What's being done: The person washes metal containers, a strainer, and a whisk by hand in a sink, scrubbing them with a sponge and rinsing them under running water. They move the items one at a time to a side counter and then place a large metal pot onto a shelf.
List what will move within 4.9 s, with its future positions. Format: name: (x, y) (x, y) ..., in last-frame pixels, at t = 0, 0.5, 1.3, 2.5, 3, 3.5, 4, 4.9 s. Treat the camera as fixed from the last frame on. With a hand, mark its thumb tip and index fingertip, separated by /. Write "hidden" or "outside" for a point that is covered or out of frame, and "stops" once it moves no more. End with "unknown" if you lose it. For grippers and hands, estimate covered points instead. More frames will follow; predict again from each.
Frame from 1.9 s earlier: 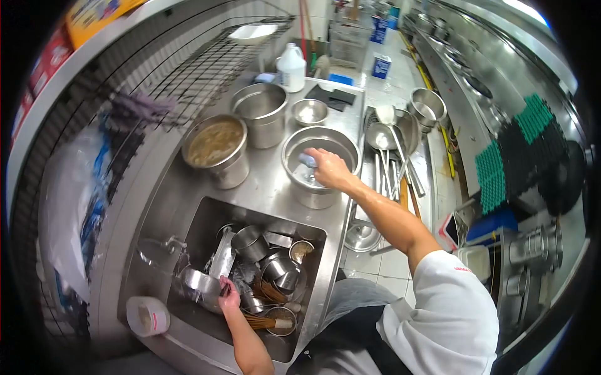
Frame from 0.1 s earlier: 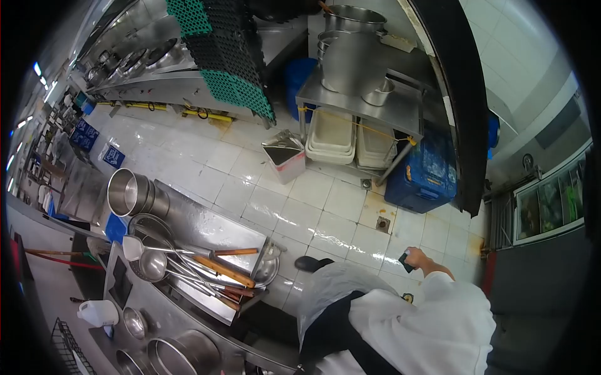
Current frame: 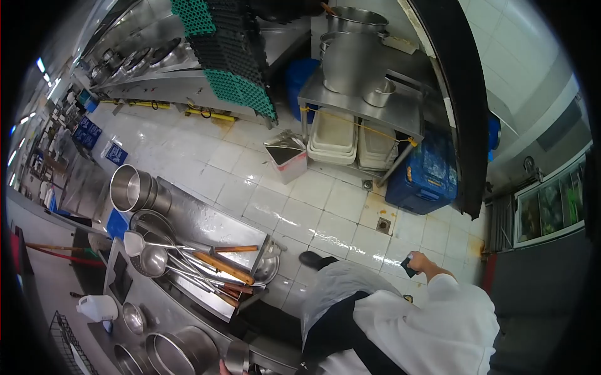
blue and green scouring sponge: (409, 266) (417, 228) hidden hidden outside outside outside outside
steel wok ring: (237, 357) (319, 155) (411, 99) hidden hidden hidden hidden hidden
steel wok ring: hidden hidden hidden (283, 374) outside outside outside outside
left hand: (241, 367)/(221, 361) (301, 202)/(282, 196) (393, 153)/(391, 153) outside outside outside outside outside
right hand: (409, 266)/(408, 259) (419, 223)/(419, 217) (446, 249)/(447, 247) (194, 346)/(189, 351) outside outside outside outside

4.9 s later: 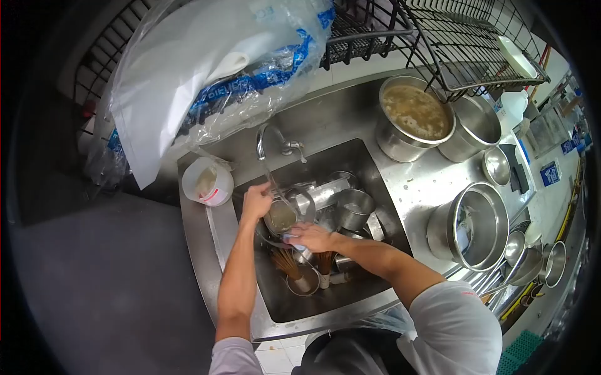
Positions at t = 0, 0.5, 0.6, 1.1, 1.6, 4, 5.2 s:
blue and green scouring sponge: (295, 242) (314, 234) (324, 223) (480, 235) (467, 241) hidden hidden
steel wok ring: (285, 217) (296, 211) (302, 207) (284, 198) (278, 215) outside hidden
light bamboo wok brush: (292, 269) (292, 269) (292, 269) (292, 269) hidden hidden (275, 206)
left hand: (270, 194)/(268, 181) (290, 189)/(295, 180) (289, 192)/(296, 185) (269, 210)/(272, 207) (291, 217)/(314, 231) (415, 310)/(395, 292) (269, 195)/(279, 190)
right hand: (303, 246)/(286, 240) (323, 235)/(305, 230) (333, 227)/(316, 216) (481, 233)/(494, 217) (257, 188)/(260, 196) outside (464, 240)/(462, 216)

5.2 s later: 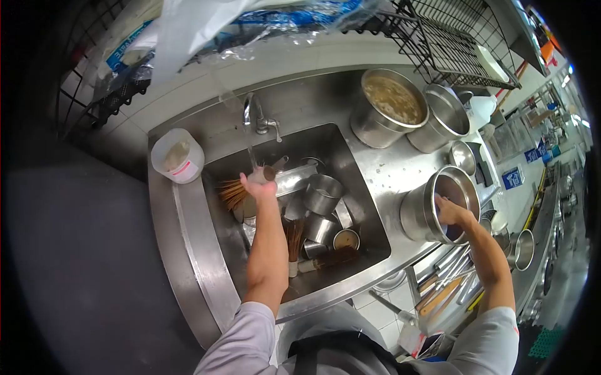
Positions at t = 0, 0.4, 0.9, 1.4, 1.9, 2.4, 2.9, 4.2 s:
blue and green scouring sponge: hidden (453, 174) (286, 161) (280, 138) (285, 181) (373, 200) (442, 216) (442, 216)
light bamboo wok brush: (246, 186) (265, 179) (285, 233) (251, 226) (262, 179) (244, 184) (234, 186) (397, 249)
left hand: (241, 173)/(252, 168) (281, 176)/(282, 176) (290, 246)/(296, 241) (257, 224)/(266, 225) (248, 180)/(270, 174) (237, 180)/(250, 167) (231, 161)/(247, 144) (354, 209)/(364, 203)
right hand: (436, 221)/(433, 200) (461, 184)/(463, 156) (277, 164)/(282, 161) (270, 145)/(284, 131) (278, 181)/(284, 196) (440, 203)/(455, 194) (239, 173)/(245, 160) (423, 299)/(452, 278)

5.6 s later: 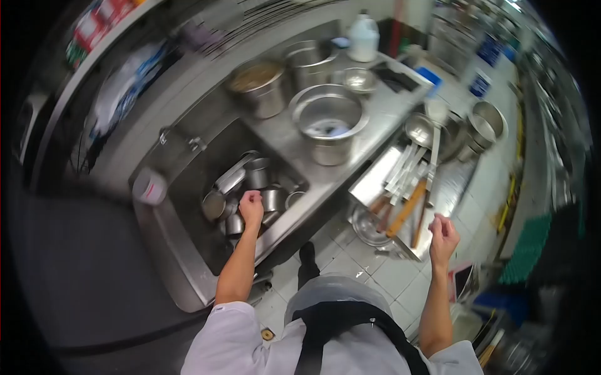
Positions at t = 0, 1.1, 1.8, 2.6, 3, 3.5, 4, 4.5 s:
blue and green scouring sponge: (332, 128) (304, 84) (212, 166) (236, 121) (333, 132) stops
brown bamboo wok brush: hidden (219, 207) (206, 181) (214, 183) (196, 177) (192, 168) (238, 138) (366, 223)
left hand: (256, 195)/(257, 195) (221, 203)/(223, 200) (204, 174)/(208, 173) (199, 184)/(205, 178) (181, 181)/(186, 172) (179, 171)/(184, 163) (215, 180)/(230, 183) (349, 201)/(358, 195)
right hand: (438, 219)/(435, 217) (291, 84)/(284, 75) (199, 166)/(209, 161) (232, 122)/(226, 104) (215, 141)/(219, 130) (188, 165)/(186, 162) (246, 141)/(249, 139) (379, 266)/(389, 245)

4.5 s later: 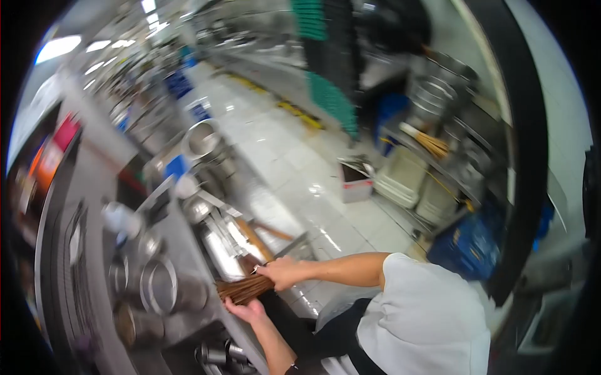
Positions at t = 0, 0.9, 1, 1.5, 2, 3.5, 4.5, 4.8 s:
blue and green scouring sponge: (178, 289) (178, 289) (178, 289) (181, 286) (152, 283) outside (176, 291) (176, 291)
left hand: (225, 297)/(224, 287) (226, 311)/(227, 309) (208, 347)/(208, 345) (247, 355)/(248, 357) (258, 345)/(249, 341) outside outside outside
right hand: (280, 285)/(263, 274) (319, 239)/(322, 238) (270, 272)/(271, 272) (183, 304)/(180, 297) (146, 297)/(143, 292) outside outside outside

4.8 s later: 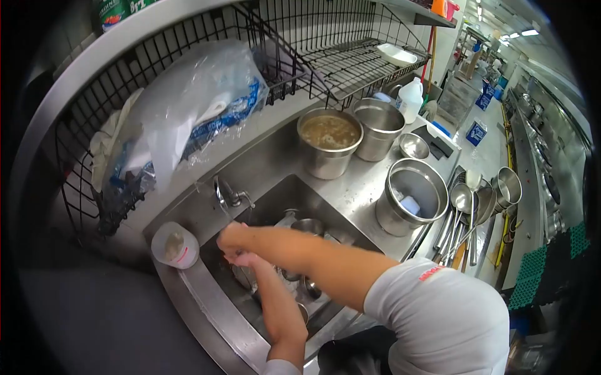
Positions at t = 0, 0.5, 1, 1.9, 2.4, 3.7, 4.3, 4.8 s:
blue and green scouring sponge: (409, 204) (409, 204) hidden hidden hidden (331, 204) (282, 243) (297, 232)
dark bamboo wok brush: (233, 249) (311, 210) (416, 281) hidden hidden hidden hidden hidden
long-handled mesh strainer: hidden hidden hidden hidden hidden (245, 267) (254, 271) (259, 252)
left hand: (221, 252)/(226, 233) (285, 253)/(295, 256) (399, 255)/(401, 252) (442, 282)/(440, 282) (277, 281)/(276, 283) (245, 264)/(247, 261) (277, 278)/(270, 275) (273, 272)/(266, 263)
right hand: (231, 257)/(235, 249) (326, 212)/(325, 208) (432, 306)/(441, 286) (483, 314)/(482, 312) (400, 208)/(399, 203) (356, 205)/(339, 181) (278, 246)/(277, 238) (293, 237)/(290, 232)

